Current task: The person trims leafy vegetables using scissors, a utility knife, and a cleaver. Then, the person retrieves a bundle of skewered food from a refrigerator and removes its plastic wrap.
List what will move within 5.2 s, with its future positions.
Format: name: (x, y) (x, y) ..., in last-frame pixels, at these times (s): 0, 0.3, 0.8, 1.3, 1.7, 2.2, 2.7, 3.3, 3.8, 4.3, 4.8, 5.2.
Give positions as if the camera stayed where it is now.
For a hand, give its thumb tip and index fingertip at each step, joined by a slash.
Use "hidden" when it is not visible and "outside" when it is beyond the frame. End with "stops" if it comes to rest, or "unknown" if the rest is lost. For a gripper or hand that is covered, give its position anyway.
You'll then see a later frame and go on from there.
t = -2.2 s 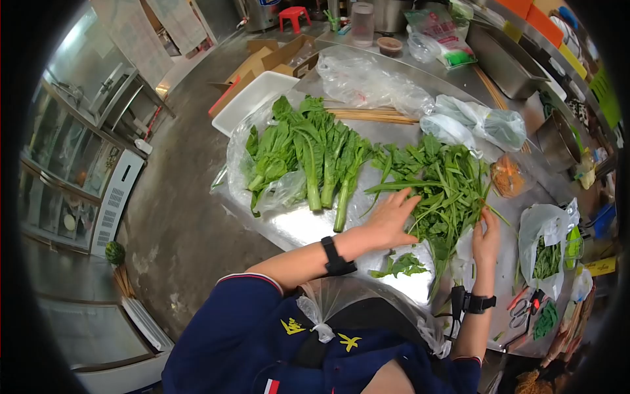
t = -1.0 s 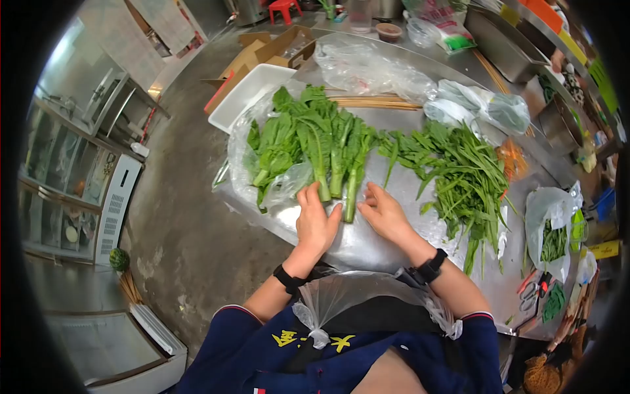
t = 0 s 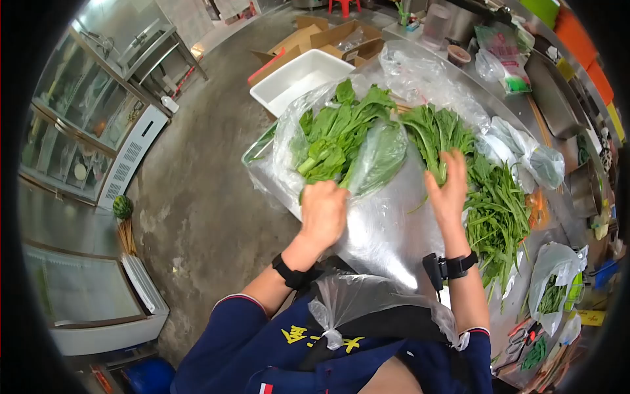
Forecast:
leafy lettuce head with thick stem: (340, 133) (340, 133) (338, 128) (371, 102) (375, 95) (516, 224) (503, 211) (476, 174) (445, 140) (485, 175) (491, 173) (485, 150)
bunch of trimmed lettuce stalks: (436, 138) (443, 149) stops
clear plastic bag of leafy greens: (340, 143) (341, 147) (329, 142) (348, 156) (316, 134) stops
left hand: (344, 199)/(345, 196) (359, 223)/(362, 208) (327, 169)/(324, 153) (308, 143)/(299, 122) (386, 168)/(393, 146) (479, 270)/(487, 239) (479, 227)/(483, 218) (463, 214)/(474, 216) (442, 178)/(457, 178) (466, 227)/(473, 197) (465, 227)/(471, 214) (464, 218)/(470, 195)
right hand: (433, 171)/(446, 150) (383, 187)/(378, 180) (344, 152)/(340, 148) (403, 185)/(401, 178) (438, 234)/(436, 226) (486, 258)/(494, 253) (491, 252)/(489, 245) (480, 243)/(475, 237) (479, 248)/(482, 239) (474, 225)/(480, 219) (469, 234)/(480, 228) (485, 237)/(498, 224)

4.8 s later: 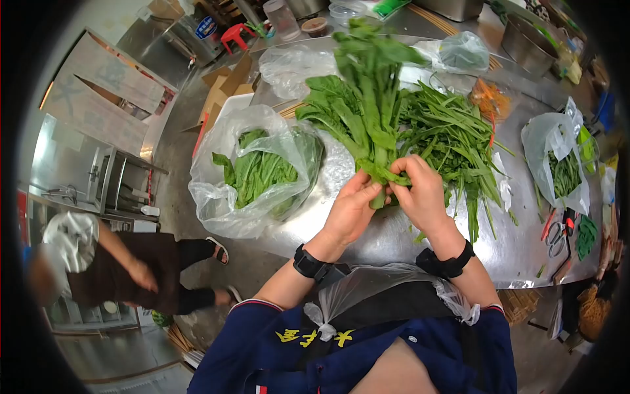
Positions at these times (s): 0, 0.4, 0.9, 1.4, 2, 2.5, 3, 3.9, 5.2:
leafy lettuce head with thick stem: (366, 113) (338, 101) (416, 119) (396, 120) (385, 119) (388, 120) (350, 109) (325, 120) (347, 136)
left hand: (377, 180)/(384, 162) (363, 175)/(364, 148) (385, 183)/(396, 185) (379, 184)/(399, 182) (378, 197)/(396, 189) (397, 201)/(403, 184) (372, 191)/(392, 173) (356, 169)/(361, 143) (360, 181)/(365, 148)
right hand: (389, 183)/(396, 171) (411, 174)/(415, 153) (390, 178)/(390, 171) (403, 166)/(407, 159) (399, 170)/(397, 156) (389, 170)/(394, 162) (428, 166)/(427, 157) (383, 182)/(384, 161) (374, 225)/(374, 216)

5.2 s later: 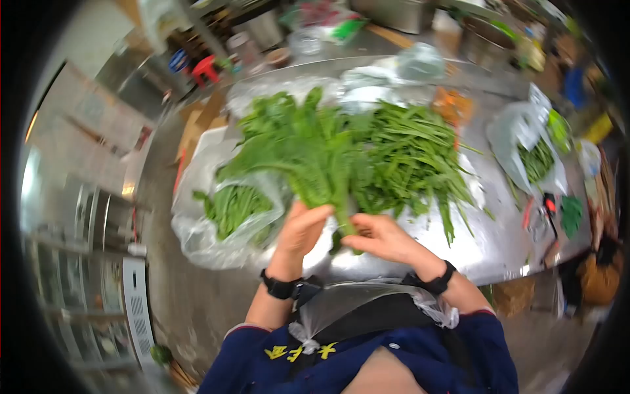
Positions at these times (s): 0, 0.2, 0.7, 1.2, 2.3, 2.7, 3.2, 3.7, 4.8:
leafy lettuce head with thick stem: (310, 163) (310, 172) (337, 177) (325, 184) (345, 198) (340, 195) (344, 201) (358, 207) (369, 215)
scissors with gray and orange handles: (537, 220) (537, 220) (539, 219) (505, 274) (433, 222) (443, 221) (426, 218) (454, 213) (458, 210)
left hand: (325, 203)/(328, 172) (318, 192)/(330, 172) (345, 198)/(355, 182) (330, 189)/(346, 176) (340, 216)/(370, 205) (343, 203)/(347, 180) (349, 206)/(355, 185) (367, 201)/(364, 175) (381, 204)/(383, 181)
right hand: (346, 242)/(345, 233) (354, 258)/(356, 245) (537, 223)/(545, 220) (498, 267)/(500, 259) (430, 257)/(441, 229) (437, 262)/(451, 219) (421, 247)/(434, 222) (451, 254)/(462, 210) (467, 249)/(473, 202)

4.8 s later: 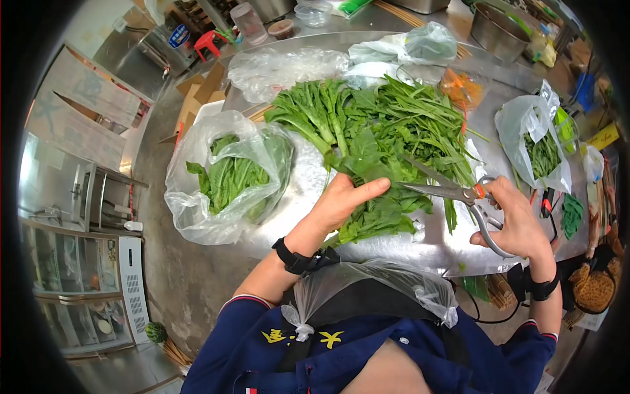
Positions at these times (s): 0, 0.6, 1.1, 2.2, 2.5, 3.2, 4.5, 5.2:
leafy lettuce head with thick stem: (372, 192) (374, 196) (374, 202) (382, 218) (384, 219) (385, 224) (344, 208) (349, 192)
scissors with gray and orange handles: (465, 195) (456, 190) (459, 198) (462, 188) (462, 188) (449, 191) (458, 205) (450, 181)
left hand: (386, 181)/(388, 157) (393, 175)/(395, 157) (386, 179)/(389, 163) (400, 190)/(410, 175) (400, 189)/(410, 176) (405, 198)/(418, 182) (329, 218)/(348, 152) (343, 186)/(343, 143)
right hand: (472, 237)/(481, 188) (467, 223)/(479, 195) (462, 242)/(468, 196) (466, 217)/(480, 199) (474, 226)/(480, 186) (463, 226)/(471, 185) (478, 234)/(490, 202) (451, 221)/(468, 193)

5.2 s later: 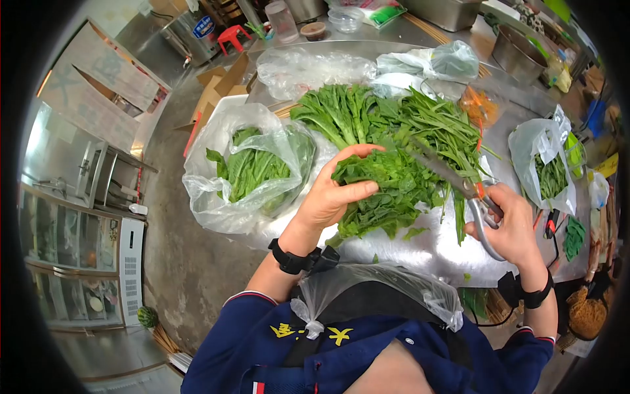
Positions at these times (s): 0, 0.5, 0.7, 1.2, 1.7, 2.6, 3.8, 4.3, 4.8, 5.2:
leafy lettuce head with thick stem: (376, 190) (378, 188) (352, 167) (351, 163) (366, 124) (352, 138) (346, 128) (337, 123) (398, 170) (388, 177)
scissors with gray and orange handles: (469, 189) (465, 188) (467, 190) (430, 225) (459, 227) (442, 222) (471, 194) (426, 221) (425, 236) (425, 236)
left hand: (373, 184)/(374, 144) (367, 169)/(365, 146) (318, 137)/(323, 119) (292, 116)/(308, 103) (351, 166)/(370, 162) (352, 186)/(361, 181) (336, 184)/(341, 171) (334, 181)/(343, 165) (362, 202)/(369, 185) (347, 195)/(345, 157)
right hand: (466, 226)/(483, 202) (461, 225)/(476, 199) (457, 220)/(476, 208) (439, 223)/(443, 204) (391, 204)/(383, 187) (460, 241)/(462, 223) (456, 218)/(471, 207) (438, 238)/(449, 224) (451, 216)/(462, 184) (408, 194)/(411, 180)

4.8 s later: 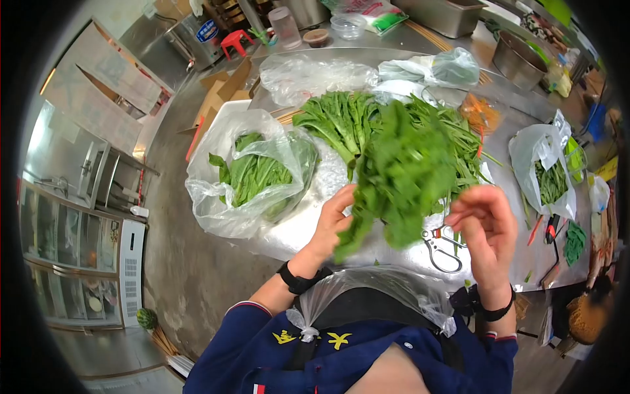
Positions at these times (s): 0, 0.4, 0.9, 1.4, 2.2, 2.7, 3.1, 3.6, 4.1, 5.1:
leafy lettuce head with thick stem: (399, 177) (389, 184) (397, 198) (388, 220) (323, 251) (321, 246) (315, 235) (321, 202) (332, 199) (352, 200)
left hand: (363, 208)/(369, 191) (348, 202)/(346, 164) (355, 210)/(352, 202) (354, 224)/(351, 211) (298, 246)/(314, 232) (291, 233)/(303, 228) (295, 207)/(311, 206) (276, 182)/(308, 163) (350, 214)/(349, 184) (362, 214)/(369, 190)
right hand: (450, 223)/(461, 191) (408, 201)/(410, 187) (443, 208)/(433, 188) (422, 239)/(430, 200) (370, 247)/(369, 207) (377, 239)/(362, 223) (357, 250)/(355, 239) (384, 227)/(380, 220) (392, 219)/(388, 211) (385, 208)/(380, 201)

